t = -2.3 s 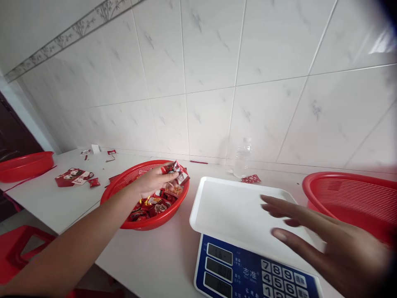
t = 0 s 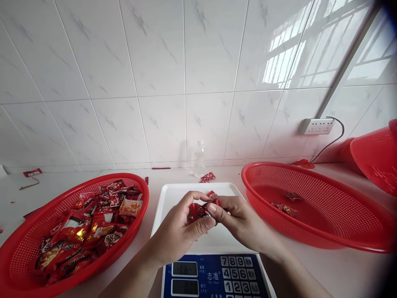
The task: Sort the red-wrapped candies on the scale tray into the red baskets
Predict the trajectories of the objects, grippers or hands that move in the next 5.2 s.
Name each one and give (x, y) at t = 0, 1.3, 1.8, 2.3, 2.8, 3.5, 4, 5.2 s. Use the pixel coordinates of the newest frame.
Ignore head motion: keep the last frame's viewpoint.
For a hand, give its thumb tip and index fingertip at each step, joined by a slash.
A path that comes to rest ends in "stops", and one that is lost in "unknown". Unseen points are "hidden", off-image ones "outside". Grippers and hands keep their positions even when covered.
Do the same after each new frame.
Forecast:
dark red and black candy: (200, 211) (213, 215) stops
red patterned candy with white edges: hidden hidden hidden (108, 191) (187, 204) (225, 200) hidden hidden
red candy with round white logo: hidden hidden hidden (97, 211) (164, 240) (190, 201) (200, 202) (205, 212)
left hand: (216, 214)/(211, 205) (137, 219)/(137, 214) (115, 246)/(121, 240) (104, 206)/(96, 204) (180, 220)/(166, 216) (188, 183)/(186, 194) (203, 200)/(205, 191) (193, 196)/(209, 201)
right hand: (205, 204)/(212, 226) (217, 209)/(212, 199) (218, 208)/(211, 198) (218, 211)/(210, 199) (200, 215)/(191, 197) (225, 191)/(219, 186) (210, 196)/(209, 206) (213, 201)/(223, 212)

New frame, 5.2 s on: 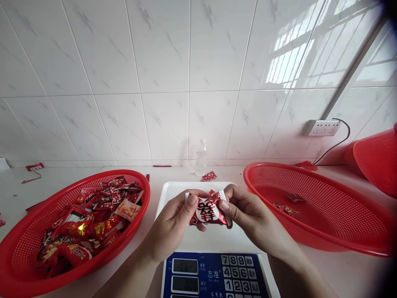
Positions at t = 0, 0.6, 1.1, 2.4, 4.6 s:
red candy with round white logo: (208, 210) (206, 211) (203, 204) (203, 215) (192, 212)
left hand: (196, 193)/(213, 199) (193, 192)/(205, 206) (199, 201)/(195, 185) (213, 237)/(222, 228) (134, 236)/(136, 230)
right hand: (218, 199)/(226, 211) (213, 208)/(219, 210) (228, 203)/(221, 214) (231, 192)/(223, 187) (225, 212)/(215, 199)

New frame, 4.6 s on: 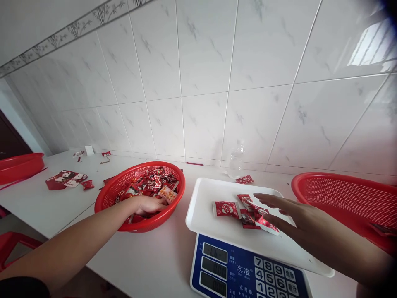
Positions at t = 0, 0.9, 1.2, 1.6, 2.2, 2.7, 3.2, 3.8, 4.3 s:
red and gold candy: hidden (196, 186) (248, 204) stops
left hand: (173, 214)/(173, 211) (197, 190)/(195, 191) (241, 195)/(237, 193) (242, 194)/(242, 186) (233, 199)/(235, 185) (159, 210)/(157, 205) unknown
right hand: (263, 212)/(251, 198) (263, 211)/(251, 197) (275, 209)/(261, 193) (277, 206)/(263, 190) (265, 204)/(254, 190) (260, 204)/(251, 195) (259, 208)/(248, 199) stops

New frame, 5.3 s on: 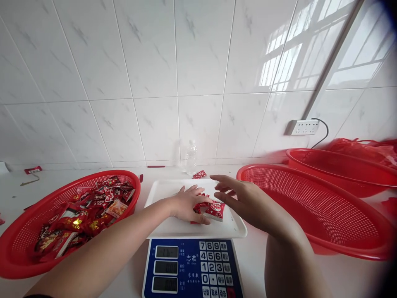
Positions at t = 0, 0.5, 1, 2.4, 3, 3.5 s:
dark red and black candy: (196, 214) (196, 214) (196, 214) (228, 180) hidden hidden
small orange-red candy: (202, 208) (187, 210) (187, 210) (187, 210) (187, 210) hidden
left hand: (214, 227)/(215, 207) (143, 202)/(147, 198) (136, 229)/(144, 223) (134, 226)/(143, 224) stops
right hand: (218, 191)/(208, 178) (211, 198)/(203, 182) (218, 209)/(209, 201) (231, 185)/(228, 176) (184, 218)/(185, 191) (171, 209)/(172, 200)

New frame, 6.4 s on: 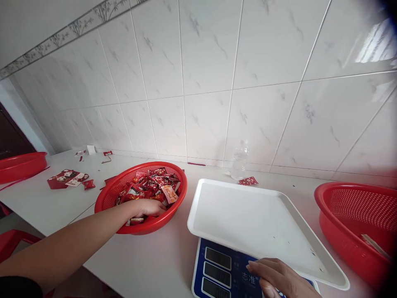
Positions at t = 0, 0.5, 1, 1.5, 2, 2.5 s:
dark red candy with cream emblem: hidden hidden (205, 195) (257, 234) stops
bright red candy with pale print: hidden hidden hidden (252, 212) (243, 206) (245, 205)
left hand: (166, 220)/(167, 220) (159, 202)/(154, 200) (221, 182)/(208, 188) (258, 202)/(249, 204) (237, 206)/(237, 199) (297, 238)/(289, 210)

